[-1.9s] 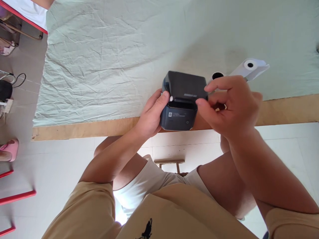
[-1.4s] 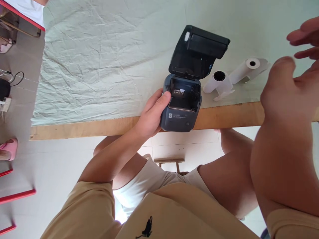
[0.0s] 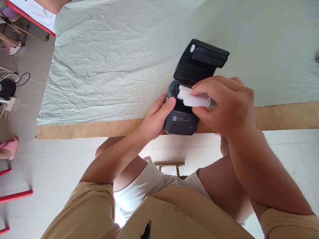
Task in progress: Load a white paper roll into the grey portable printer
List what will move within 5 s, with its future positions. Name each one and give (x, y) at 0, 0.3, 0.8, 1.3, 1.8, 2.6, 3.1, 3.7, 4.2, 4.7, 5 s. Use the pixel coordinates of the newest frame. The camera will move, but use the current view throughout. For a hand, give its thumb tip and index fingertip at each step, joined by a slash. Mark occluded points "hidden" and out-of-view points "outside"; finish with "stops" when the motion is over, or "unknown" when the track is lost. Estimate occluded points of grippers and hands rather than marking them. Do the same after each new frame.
white paper roll with narrow core: (194, 98) (190, 102) (187, 108) (184, 120) (185, 121) (185, 106) (187, 109) (276, 67) (272, 71) (254, 76) (254, 75)
left hand: (181, 90)/(176, 104) (178, 90)/(178, 102) (188, 115)/(172, 83) (181, 102)/(176, 87) (177, 93)/(180, 92) (165, 83)/(179, 97) (183, 97)/(178, 106) (174, 89)/(177, 103) (165, 88)/(177, 103) stops
right hand: (204, 97)/(193, 99) (199, 102)/(194, 110) (212, 90)/(216, 66) (193, 101)/(212, 113) (189, 106)/(210, 112) (213, 102)/(222, 104) (192, 108)/(185, 103) (268, 68)/(277, 61) (242, 74)/(258, 68) (231, 92)/(243, 68) (203, 94)/(210, 76)

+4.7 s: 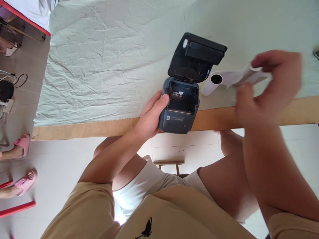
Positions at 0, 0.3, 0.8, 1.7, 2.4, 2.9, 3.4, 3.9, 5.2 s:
white paper roll with wide black core: (213, 84) (214, 81) (212, 87) (211, 86) (208, 95) (229, 85) (185, 95) (190, 93) (181, 117)
left hand: (162, 85)/(174, 102) (160, 84)/(173, 100) (161, 84)/(174, 101) (167, 88)/(175, 99) (163, 89)/(175, 99) (170, 86)/(174, 100) (176, 95)/(175, 97) (175, 94)/(174, 96) (183, 116)/(173, 88)
right hand: (228, 88)/(240, 63) (201, 91)/(207, 72) (203, 97)/(206, 82) (204, 96)/(204, 75) (202, 99)/(197, 86) (221, 92)/(216, 85) (185, 96)/(187, 92) (189, 95)/(195, 94) (221, 97)/(216, 76)

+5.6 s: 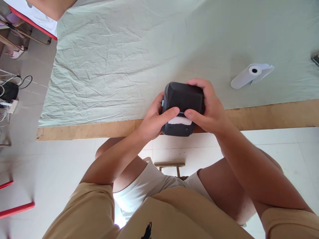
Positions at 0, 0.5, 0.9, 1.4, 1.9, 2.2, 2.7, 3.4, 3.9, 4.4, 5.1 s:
white paper roll with narrow core: (247, 76) (247, 76) (247, 76) (247, 76) (247, 76) (247, 76) (247, 76) (247, 76) (247, 76) (251, 74) (262, 64)
white paper roll with wide black core: (180, 121) (178, 121) (179, 120) (179, 118) (181, 106) (183, 105) (185, 108) (235, 78) (212, 85) stops
left hand: (180, 110)/(176, 96) (183, 110)/(174, 98) (175, 99)/(177, 93) (170, 88)/(174, 98) (169, 90)/(175, 95) (173, 93)/(178, 97) (180, 98)/(180, 101) (176, 93)/(176, 97) (174, 91)/(177, 98) (177, 96)/(177, 95) (177, 96)/(177, 95)
right hand: (181, 113)/(183, 86) (182, 113)/(182, 88) (181, 112)/(182, 87) (182, 116)/(184, 88) (196, 87)/(204, 86) (193, 88)/(198, 95) (186, 112)/(187, 109) (212, 79)/(221, 77) (202, 93)/(212, 73) (230, 85)/(243, 66) (231, 77)/(265, 46)

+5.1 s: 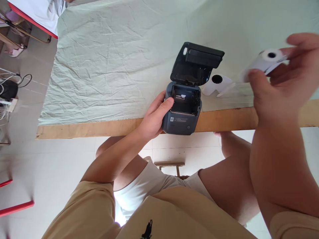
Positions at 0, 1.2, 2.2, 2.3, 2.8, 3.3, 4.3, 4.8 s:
white paper roll with narrow core: (264, 62) (186, 108) (182, 120) (183, 120) (182, 118) (181, 117) (186, 103) (198, 103)
left hand: (179, 94)/(178, 94) (187, 117)/(173, 82) (182, 103)/(177, 97) (182, 103)/(177, 97) (183, 99)/(176, 95) (162, 83)/(176, 91) (174, 88)/(177, 100) (175, 89)/(176, 105)

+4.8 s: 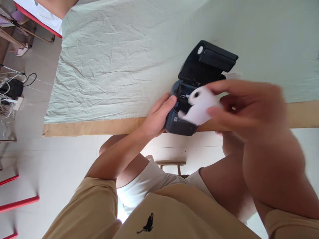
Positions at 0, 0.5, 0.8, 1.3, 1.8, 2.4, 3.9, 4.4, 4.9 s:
white paper roll with narrow core: (201, 102) (275, 72) (262, 76) stops
white paper roll with wide black core: (220, 81) (220, 81) (220, 81) (218, 85) (218, 86) (218, 86) (188, 105) (187, 118) (184, 118)
left hand: (179, 88)/(178, 104) (176, 88)/(179, 103) (176, 87)/(180, 102) (172, 87)/(180, 100) (169, 86)/(181, 99) (175, 90)/(180, 101) (186, 110)/(180, 91) (187, 117)/(179, 90) (180, 100)/(181, 94)
right hand: (207, 99)/(202, 91) (238, 78)/(256, 70) (243, 76)/(271, 55) (206, 94)/(207, 81) (205, 94)/(208, 78) (204, 95)/(204, 78) (195, 109)/(188, 110) (220, 104)/(214, 77) (185, 111)/(186, 85)

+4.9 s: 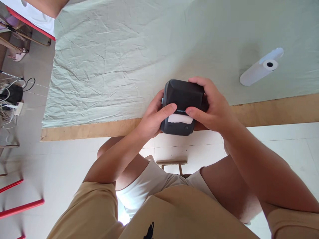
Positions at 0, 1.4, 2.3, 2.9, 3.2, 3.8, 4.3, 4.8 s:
white paper roll with narrow core: (259, 71) (259, 71) (259, 71) (259, 71) (262, 69) (259, 71) (258, 69) (269, 68)
white paper roll with wide black core: (180, 119) (182, 104) (256, 72) (222, 82) stops
left hand: (175, 100)/(177, 93) (174, 92)/(174, 99) (177, 90)/(174, 102) (172, 88)/(175, 102) (171, 88)/(176, 101) (169, 88)/(175, 103) (171, 89)/(176, 101) (174, 93)/(177, 100)
right hand: (183, 111)/(182, 83) (215, 82)/(222, 88) (248, 64)/(234, 64) (217, 90)/(227, 67) (255, 65)/(268, 57) (241, 86)/(253, 58) (242, 84)/(258, 52) (222, 80)/(263, 39)

